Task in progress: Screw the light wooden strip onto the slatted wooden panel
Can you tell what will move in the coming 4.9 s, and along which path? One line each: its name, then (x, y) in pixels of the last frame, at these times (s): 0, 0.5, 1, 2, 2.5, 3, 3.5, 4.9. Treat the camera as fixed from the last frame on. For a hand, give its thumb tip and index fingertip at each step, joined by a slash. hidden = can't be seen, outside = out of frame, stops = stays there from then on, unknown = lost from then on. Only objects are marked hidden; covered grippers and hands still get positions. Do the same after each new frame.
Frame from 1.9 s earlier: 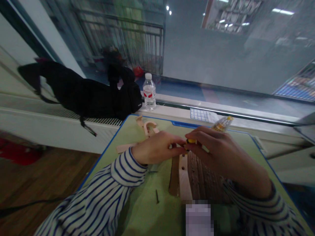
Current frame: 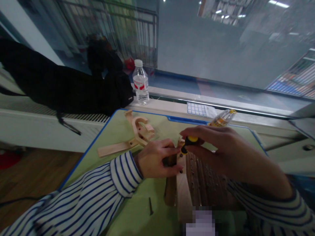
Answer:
yellow and black screwdriver: (190, 142) (191, 142) (190, 142) (189, 140) (191, 142) (193, 139) (190, 135) (190, 142)
light wooden strip: (183, 182) (183, 182) (183, 182) (183, 183) (183, 183) (183, 185) (184, 188) (184, 182)
dark metal screw: (181, 155) (181, 155) (181, 152) (178, 139) (179, 142) (181, 145) (178, 137) (179, 153)
left hand: (182, 170)/(183, 154) (182, 169)/(183, 154) (175, 173)/(181, 155) (180, 197)/(182, 154) (177, 181)/(179, 153) (170, 183)/(182, 166) (172, 188)/(181, 167) (173, 184)/(183, 164)
right hand: (191, 148)/(181, 140) (186, 149)/(184, 141) (187, 150)/(184, 141) (191, 140)/(190, 153) (194, 145)/(183, 139) (191, 148)/(186, 141) (194, 138)/(185, 132) (192, 150)/(181, 137)

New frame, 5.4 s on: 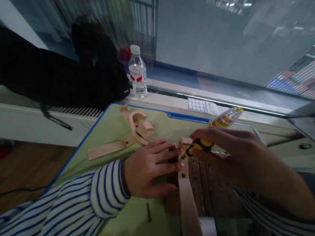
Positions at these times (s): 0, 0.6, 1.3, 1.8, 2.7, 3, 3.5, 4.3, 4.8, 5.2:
yellow and black screwdriver: (198, 146) (196, 148) (193, 148) (189, 151) (194, 146) (194, 147) (194, 145) (192, 151) (192, 149) (191, 156)
right hand: (197, 154)/(191, 143) (197, 156)/(184, 144) (194, 157)/(184, 142) (190, 163)/(175, 147) (194, 154)/(188, 141) (193, 154)/(188, 143) (192, 154)/(183, 136) (194, 159)/(194, 157) (194, 153)/(192, 149) (195, 163)/(195, 159)

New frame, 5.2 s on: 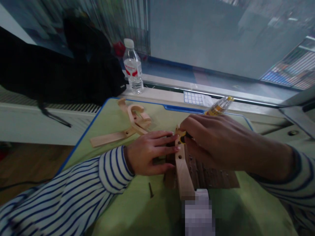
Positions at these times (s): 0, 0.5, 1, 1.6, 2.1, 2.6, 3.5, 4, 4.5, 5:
yellow and black screwdriver: (184, 136) (181, 138) (186, 132) (187, 129) (184, 135) (186, 133) (184, 136) (186, 134) (187, 133) (188, 132)
right hand: (188, 141)/(188, 139) (182, 139)/(172, 133) (186, 137)/(186, 134) (187, 134)/(183, 126) (189, 138)/(186, 137) (188, 137)/(187, 136) (191, 142)/(191, 144) (190, 139)/(191, 140) (190, 138)/(191, 137) (190, 138)/(193, 135)

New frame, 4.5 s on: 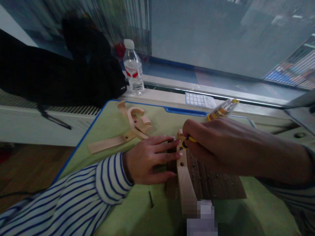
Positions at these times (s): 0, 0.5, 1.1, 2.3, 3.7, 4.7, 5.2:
yellow and black screwdriver: (190, 140) (191, 139) (191, 138) (255, 169) (244, 181) (258, 202) (270, 222)
dark metal screw: hidden hidden hidden hidden hidden (104, 222) (105, 210)
left hand: (173, 174)/(182, 158) (172, 175)/(182, 157) (172, 174)/(182, 158) (171, 169)/(182, 151) (127, 194)/(129, 188) outside (102, 231)/(95, 231)
right hand: (193, 146)/(194, 145) (193, 146)/(196, 143) (190, 144)/(192, 139) (260, 178)/(256, 167) (247, 194)/(245, 182) outside/(217, 219) outside/(194, 222)

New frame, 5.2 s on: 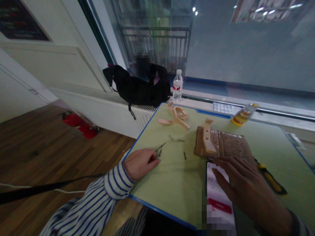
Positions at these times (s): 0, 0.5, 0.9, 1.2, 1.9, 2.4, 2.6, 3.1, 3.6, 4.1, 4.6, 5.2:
dark metal screw: (159, 153) (156, 159) (169, 156) (187, 157) (211, 146) (232, 136) (233, 130) (217, 122) (213, 127) (209, 133) (205, 137) hidden
left hand: (159, 161)/(154, 163) (153, 164)/(152, 166) (169, 162)/(168, 165) (186, 159)/(182, 169) (211, 151)/(206, 163) (211, 125)/(210, 132) (201, 109)/(200, 114) (201, 111)/(197, 117) (202, 135)/(203, 136) (204, 138)/(201, 138) stops
right hand: (215, 174)/(211, 164) (196, 177)/(192, 171) (188, 174)/(184, 170) (190, 170)/(190, 163) (213, 162)/(210, 153) (238, 145)/(234, 137) (240, 136)/(237, 133) (225, 124)/(220, 122) (216, 130)/(211, 128) (212, 136)/(206, 133) (209, 137)/(205, 138) (208, 139)/(206, 142)

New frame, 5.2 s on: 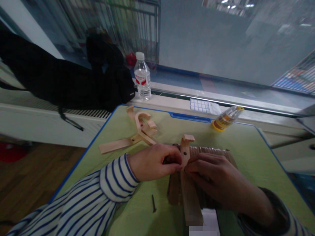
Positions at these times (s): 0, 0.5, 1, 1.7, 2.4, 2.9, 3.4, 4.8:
yellow and black screwdriver: (262, 206) (262, 206) (262, 206) (262, 206) (256, 198) (278, 194) hidden (215, 158)
left hand: (181, 168)/(182, 167) (180, 168)/(183, 166) (184, 159)/(175, 160) (187, 156)/(175, 158) (180, 159)/(185, 149) (179, 164)/(186, 154) (174, 164)/(186, 156) (174, 168)/(188, 161)
right hand: (190, 174)/(186, 178) (190, 174)/(184, 174) (202, 171)/(193, 165) (278, 216)/(269, 195) (257, 211)/(254, 198) (278, 205)/(274, 195) unknown

